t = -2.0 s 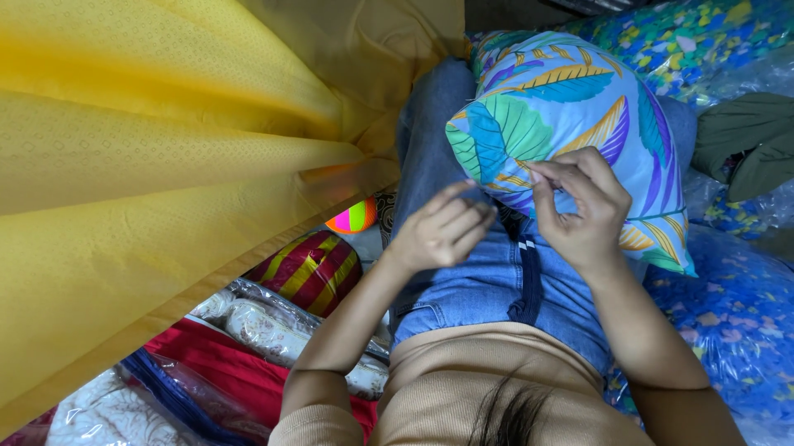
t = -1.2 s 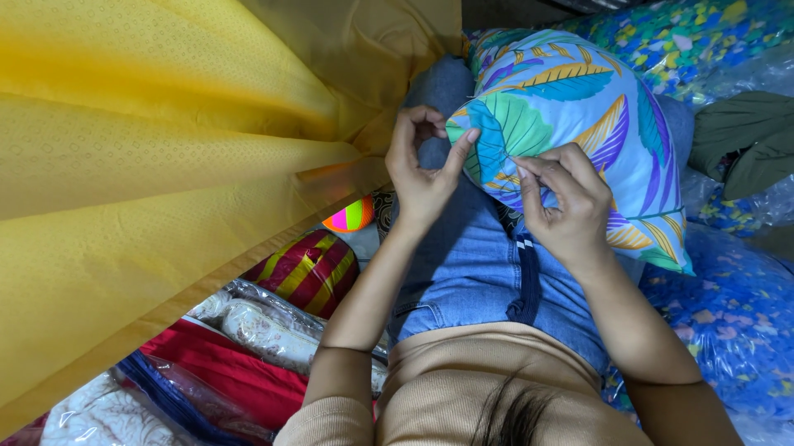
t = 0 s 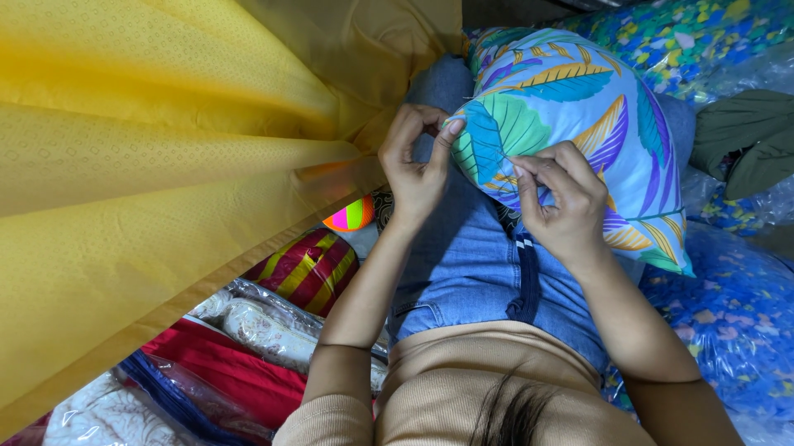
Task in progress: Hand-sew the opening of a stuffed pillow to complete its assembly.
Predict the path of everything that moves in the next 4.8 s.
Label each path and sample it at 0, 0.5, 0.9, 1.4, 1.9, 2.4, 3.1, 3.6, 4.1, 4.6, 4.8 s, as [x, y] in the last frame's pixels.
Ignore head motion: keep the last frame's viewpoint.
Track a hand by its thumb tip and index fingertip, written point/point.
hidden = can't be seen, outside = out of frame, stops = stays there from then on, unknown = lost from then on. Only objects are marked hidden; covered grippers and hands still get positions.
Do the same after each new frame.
blue leaf-print pillow: [571, 140] [570, 141] [572, 140] [587, 145] [589, 150] [588, 156] [613, 155] [617, 154] [603, 148] stops
sewing needle with thread: [507, 159] [505, 161] [489, 151] [497, 148] [597, 211] [656, 248] [523, 265] [553, 210] [600, 152] [519, 162] [536, 163]
left hand: [462, 117]/[453, 125] [459, 115]/[454, 126] [462, 132]/[473, 124] [507, 132]/[492, 127] [514, 136]/[513, 157] [483, 84]/[484, 108] [496, 235]/[484, 221] [513, 131]/[506, 105] [509, 146]/[520, 129] [522, 146]/[526, 145] [515, 145]/[515, 146]
right hand: [520, 162]/[510, 160] [519, 156]/[512, 160] [497, 149]/[494, 150] [506, 149]/[508, 153] outside/[764, 184] [678, 267]/[674, 269] [530, 259]/[520, 257] [568, 219]/[555, 215] [608, 135]/[619, 133] [512, 161]/[520, 154] [543, 157]/[554, 159]

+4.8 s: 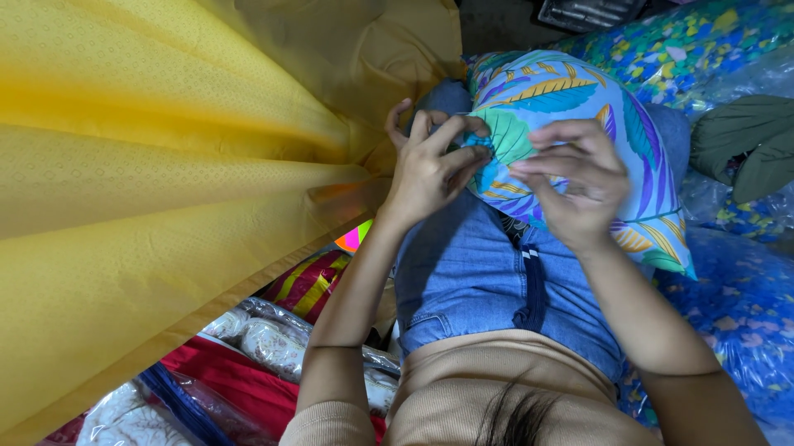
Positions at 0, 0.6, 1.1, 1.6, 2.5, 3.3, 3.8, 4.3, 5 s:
sewing needle with thread: [510, 168] [498, 220] [490, 254] [510, 159] [736, 302] [480, 224] [503, 151] [498, 188] [606, 165]
left hand: [491, 153]/[491, 154] [480, 156]/[494, 154] [492, 149]/[495, 132] [490, 167]/[493, 141] [484, 154]/[485, 155] [492, 152]/[483, 129] [492, 168]/[495, 143] [486, 159]/[483, 161] [472, 149]/[476, 132]
right hand: [516, 162]/[525, 163] [787, 319]/[778, 314] [497, 251]/[494, 252] [535, 159]/[518, 157] [721, 308]/[770, 308] [487, 218]/[480, 217] [542, 157]/[514, 152] [508, 180]/[513, 180] [697, 231]/[701, 233]

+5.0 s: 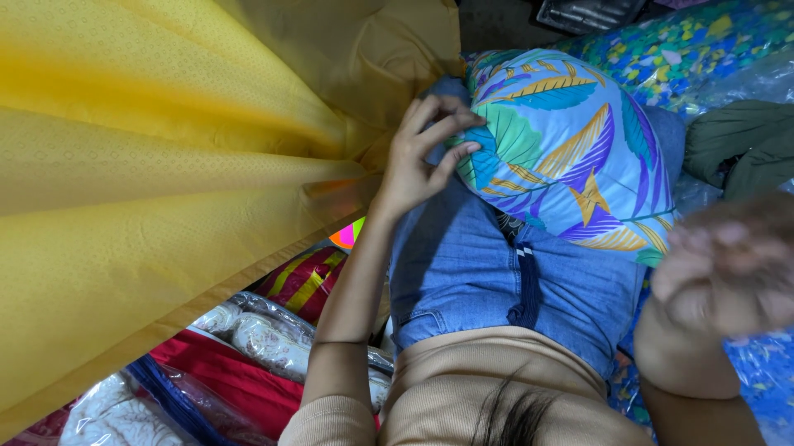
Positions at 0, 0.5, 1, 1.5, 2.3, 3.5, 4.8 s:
sewing needle with thread: [610, 165] [669, 154] [606, 330] [552, 182] [489, 169] hidden [501, 235]
left hand: [478, 145]/[482, 128] [464, 130]/[467, 118] [492, 202]/[474, 207] [489, 164]/[481, 135] [486, 159]/[484, 159] [487, 154]/[482, 157] [485, 152]/[494, 142]
right hand: [700, 230]/[704, 232] [689, 151]/[692, 156] [617, 345]/[614, 348] [567, 177]/[558, 182] [488, 176]/[489, 158] [790, 260]/[756, 230] [506, 233]/[502, 231]

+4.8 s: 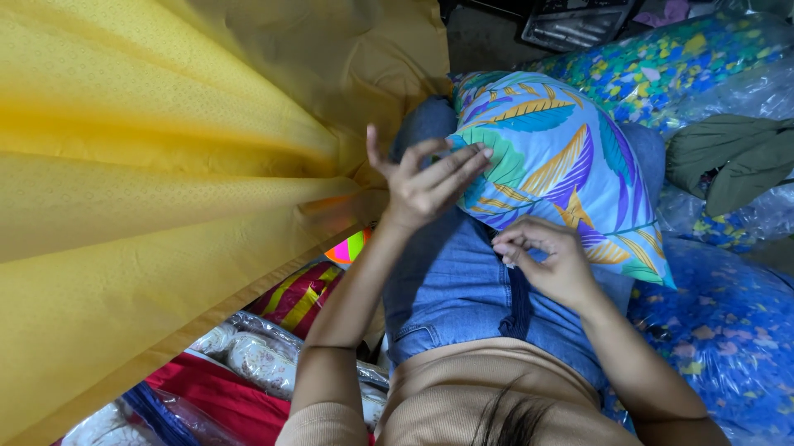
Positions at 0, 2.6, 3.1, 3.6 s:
blue leaf-print pillow: [558, 173] [578, 194] [565, 180] [563, 179]
left hand: [476, 164]/[486, 155] [478, 152]/[481, 152] [502, 166]/[503, 175] [475, 145]/[477, 150]

